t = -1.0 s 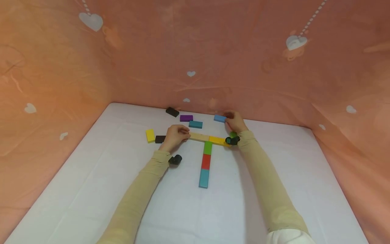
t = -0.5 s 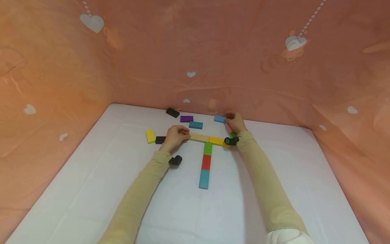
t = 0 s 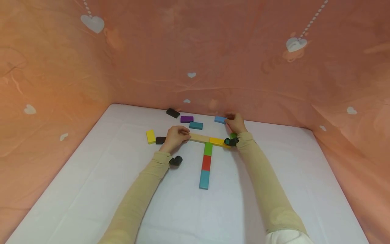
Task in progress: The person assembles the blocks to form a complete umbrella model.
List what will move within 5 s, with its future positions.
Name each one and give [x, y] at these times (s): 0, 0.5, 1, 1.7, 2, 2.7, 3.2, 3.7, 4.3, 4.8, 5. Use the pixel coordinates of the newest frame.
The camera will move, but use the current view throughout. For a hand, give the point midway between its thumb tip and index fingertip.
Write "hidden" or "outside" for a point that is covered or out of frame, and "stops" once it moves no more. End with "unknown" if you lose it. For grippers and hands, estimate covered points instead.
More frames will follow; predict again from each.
left hand: [188, 135] [188, 135] [188, 134] [188, 134] [188, 135] [188, 134] [188, 134] [183, 133] [172, 132] [178, 127] [183, 125]
right hand: [223, 117] [223, 117] [223, 117] [234, 110] [239, 119] [237, 137] stops

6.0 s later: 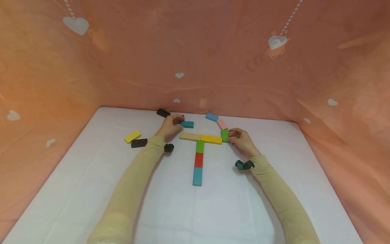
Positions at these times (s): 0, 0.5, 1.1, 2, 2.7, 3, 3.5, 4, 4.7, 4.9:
dark teal block: [187, 124] [186, 125] [181, 125] [175, 122] [176, 125] [175, 129] [177, 130] stops
left hand: [181, 123] [180, 125] [177, 125] [171, 123] [170, 125] [169, 128] [172, 130] stops

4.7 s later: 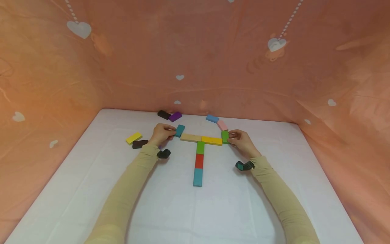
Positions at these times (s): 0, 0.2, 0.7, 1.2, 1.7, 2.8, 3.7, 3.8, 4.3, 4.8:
left hand: [173, 131] [173, 131] [173, 131] [173, 131] [173, 132] [173, 132] [173, 132] [173, 132] [171, 130] [159, 124]

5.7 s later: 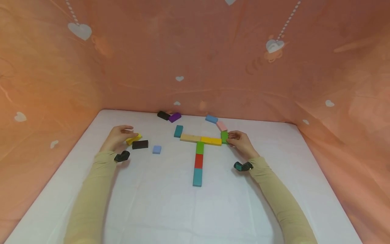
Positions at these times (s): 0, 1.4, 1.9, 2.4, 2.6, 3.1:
short yellow block: [133, 139] [134, 138] [134, 136] [149, 129] [155, 127] [171, 120]
left hand: [133, 132] [133, 136] [133, 135] [146, 127] [153, 124] [167, 118]

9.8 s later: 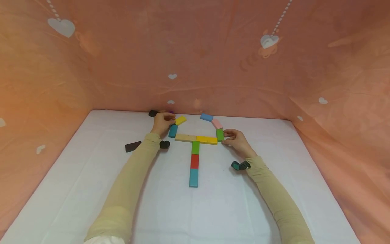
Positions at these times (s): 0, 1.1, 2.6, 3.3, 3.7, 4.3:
purple block: [171, 113] [169, 116] [166, 120] [164, 121] [161, 120] [185, 113]
left hand: [172, 118] [164, 115] [162, 120] [159, 122] [157, 119] [177, 110]

